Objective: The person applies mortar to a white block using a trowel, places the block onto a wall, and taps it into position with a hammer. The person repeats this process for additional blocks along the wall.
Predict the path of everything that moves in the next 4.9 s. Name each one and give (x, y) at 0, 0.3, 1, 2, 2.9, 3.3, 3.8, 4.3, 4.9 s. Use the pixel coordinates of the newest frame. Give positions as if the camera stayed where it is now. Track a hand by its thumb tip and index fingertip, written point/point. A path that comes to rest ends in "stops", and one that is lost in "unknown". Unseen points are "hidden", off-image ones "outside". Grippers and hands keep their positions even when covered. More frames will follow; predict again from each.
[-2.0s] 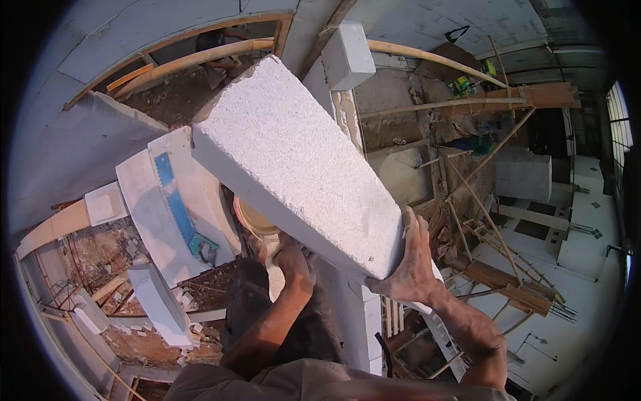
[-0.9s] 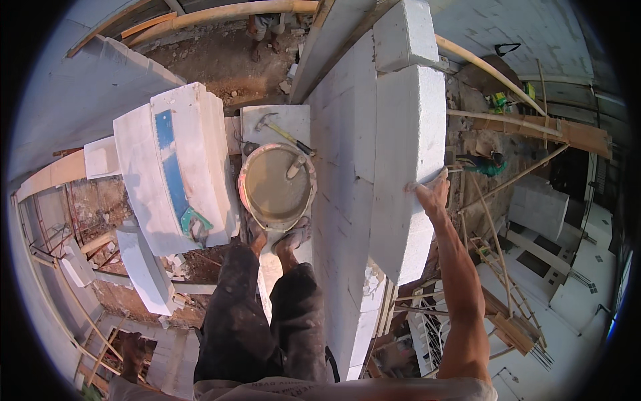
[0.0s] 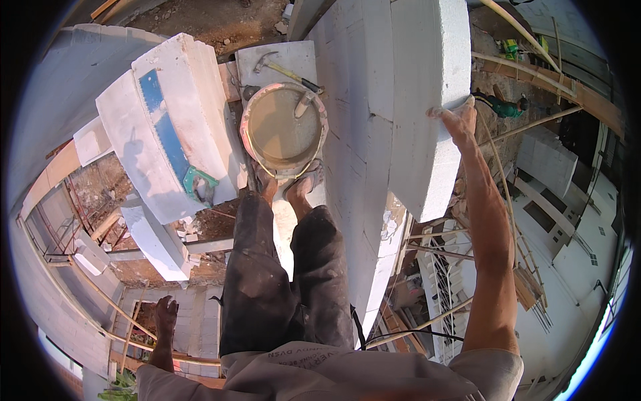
large white concrete block: (431, 105) (430, 116) (453, 90) (453, 90) (410, 131) (411, 107) (404, 101) (407, 105) (413, 98)
yellow-handled claw hammer: (286, 73) (286, 73) (286, 73) (345, 178) (372, 201) (372, 188) (344, 222) (389, 230) (430, 196)
left hand: (173, 303)/(169, 297) (173, 294)/(169, 288) (256, 244)/(247, 225) (425, 80)/(386, 42) (431, 102)/(396, 72) (432, 93)/(395, 60) (430, 86)/(398, 56) (428, 88)/(397, 58) (430, 87)/(392, 59)
right hand: (431, 114)/(468, 100) (428, 112)/(460, 100) (310, 76)/(314, 68) (346, 208)/(348, 205) (374, 229)/(376, 229) (380, 219)/(385, 216) (348, 250)/(348, 252) (388, 259)/(376, 255) (412, 209)/(397, 205)

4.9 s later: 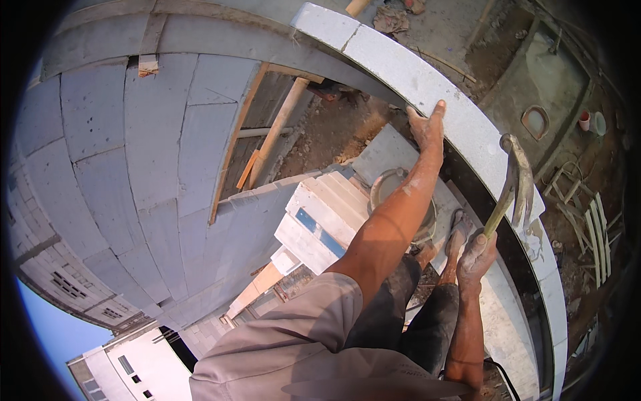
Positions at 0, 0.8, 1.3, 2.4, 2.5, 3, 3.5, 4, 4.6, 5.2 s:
large white concrete block: (458, 112) (457, 126) (456, 126) (450, 130) (449, 132) (449, 132) (451, 131) (458, 130) (466, 124) (466, 124)
yellow-handled claw hammer: (503, 203) (520, 278) (516, 271) (516, 263) (520, 265) (518, 245) (458, 287) (456, 291) (454, 262) (455, 237)
left hand: (440, 101)/(408, 107) (469, 145)/(476, 96) (458, 139)/(466, 96) (449, 162)/(459, 112) (447, 163)/(458, 112) (447, 161)/(458, 111) (451, 163)/(461, 112) (454, 126)/(462, 91) (376, 265)/(373, 264) (386, 341)/(384, 338)
right hand: (479, 230)/(474, 231) (494, 295)/(472, 301) (509, 267)/(497, 262) (502, 272)/(488, 274) (507, 272)/(494, 272) (500, 256)/(486, 264) (440, 299)/(430, 312) (441, 296)/(437, 305) (452, 271)/(450, 280) (482, 239)/(485, 246)

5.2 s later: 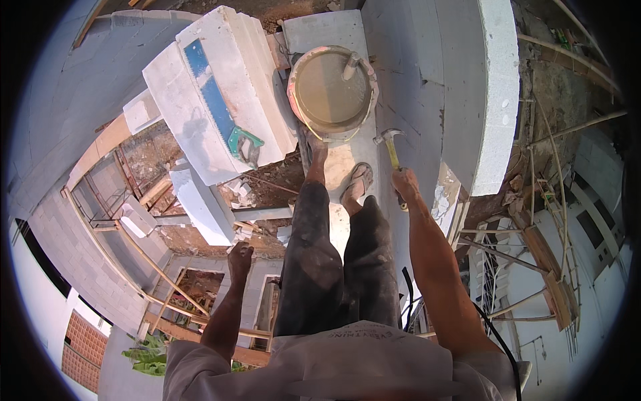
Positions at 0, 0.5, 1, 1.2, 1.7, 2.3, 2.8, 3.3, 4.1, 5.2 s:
yellow-handled claw hammer: (394, 158) (396, 170) (364, 150) (353, 143) (346, 153) stops
blue handsaw with green handle: (219, 110) (219, 110) (219, 110) (219, 110) (210, 114) (200, 102) stops
wooden-handled trowel: (350, 69) (350, 69) (350, 69) (350, 69) (350, 69) (350, 69) (355, 67) (339, 100) (347, 108) (428, 243)
left hand: (251, 248)/(247, 243) (315, 269)/(313, 270) (242, 184)/(237, 186) (255, 147)/(231, 152) (252, 143)/(238, 142) (274, 165)/(265, 161) (331, 184)/(323, 175) (312, 211)/(306, 205) (313, 254)/(310, 244) (302, 250)/(304, 240)
right hand: (395, 172)/(393, 181) (396, 176)/(399, 187) (359, 155)/(360, 164) (349, 155)/(357, 158) (332, 160)/(335, 158) (326, 109)/(320, 105) (351, 57)/(359, 41) (352, 102)/(356, 97) (346, 133)/(351, 141) (412, 261)/(416, 263)

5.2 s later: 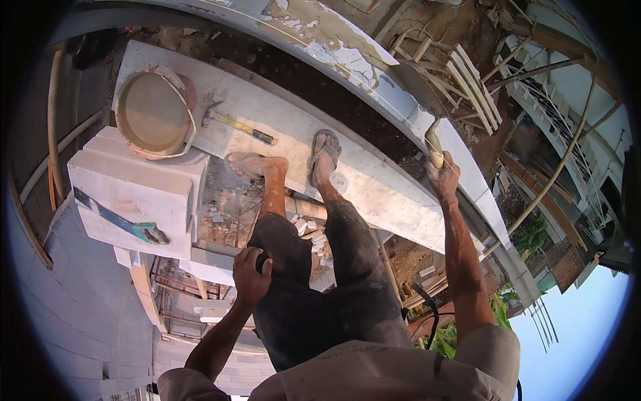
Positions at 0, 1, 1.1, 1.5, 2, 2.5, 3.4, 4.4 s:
wooden-handled trowel: (429, 120) (412, 123) (414, 124) (404, 106) (380, 114) (456, 113) (171, 106) (333, 136)
left hand: (268, 261)/(260, 251) (273, 263)/(266, 253) (271, 264)/(265, 253) (271, 266)/(265, 255) (269, 260)/(263, 250) (276, 258)/(268, 249) (265, 246)/(262, 243) (260, 271)/(262, 270)
right hand: (428, 159)/(436, 157) (415, 170)/(420, 166) (413, 169)/(418, 165) (353, 150)/(355, 145) (355, 170)/(347, 181) (435, 142)/(427, 157) (191, 124)/(202, 112) (380, 188)/(378, 180)

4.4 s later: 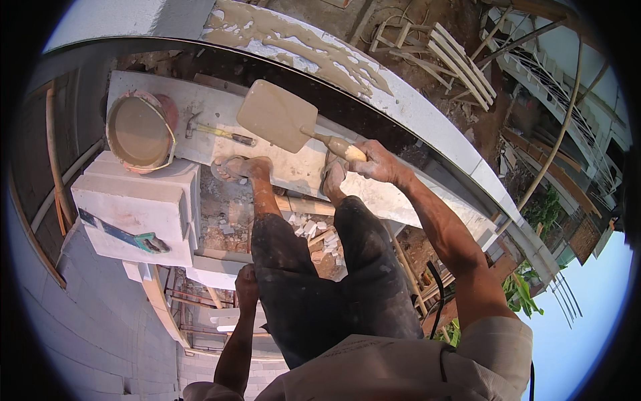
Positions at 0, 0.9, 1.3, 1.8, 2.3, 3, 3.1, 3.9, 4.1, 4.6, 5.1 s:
wooden-handled trowel: (293, 124) (409, 140) (313, 136) (393, 122) (455, 132) (363, 154) (362, 168) (424, 208) (424, 198) (376, 123) (371, 66)
left hand: (251, 268)/(254, 267) (250, 260)/(252, 256) (247, 249)/(244, 244) (242, 244)/(236, 237) (251, 247)/(245, 242) (243, 249)/(240, 244) (243, 246)/(240, 242) (244, 241)/(242, 239) (247, 234)/(244, 233) (191, 149)/(174, 141) (166, 160)/(158, 160)
right hand: (348, 167)/(348, 161) (384, 166)/(396, 165) (300, 173)/(313, 166) (399, 159)/(384, 169) (459, 146)/(450, 149) (352, 174)/(365, 171) (352, 190)/(362, 184) (402, 238)/(406, 244) (399, 234)/(404, 239) (347, 181)/(355, 191) (337, 123)/(343, 136)

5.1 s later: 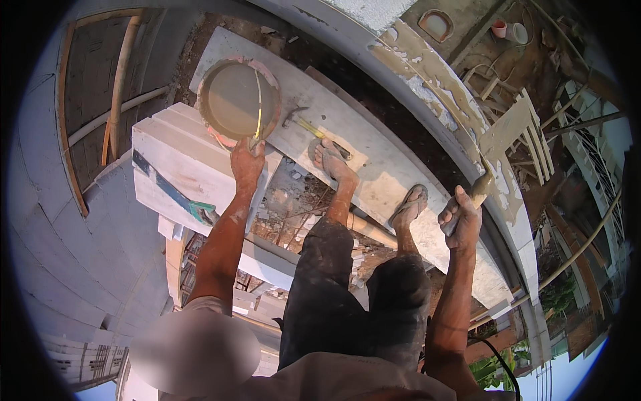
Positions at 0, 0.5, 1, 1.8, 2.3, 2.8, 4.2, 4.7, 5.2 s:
wooden-handled trowel: (502, 150) (503, 126) (509, 151) (501, 177) (503, 205) (488, 225) (438, 231) (443, 247) (468, 137)
pink mortar bucket: (238, 100) (240, 101) (247, 106) (396, 217) (450, 252) (427, 241) (418, 237) stops
left hand: (261, 143)/(251, 139) (231, 130)/(227, 133) (220, 127)/(217, 128) (368, 265)/(361, 275) (430, 300)/(426, 300) (419, 290)/(416, 282) (416, 258)/(409, 256) (436, 301)/(425, 295) (452, 300)/(448, 293)
right hand: (460, 187)/(458, 199) (473, 155)/(471, 164) (478, 195)/(476, 206) (479, 221)/(477, 222) (486, 247)/(487, 247) (475, 264)/(475, 263) (449, 247)/(455, 239) (465, 254)/(465, 259) (479, 159)/(472, 157)

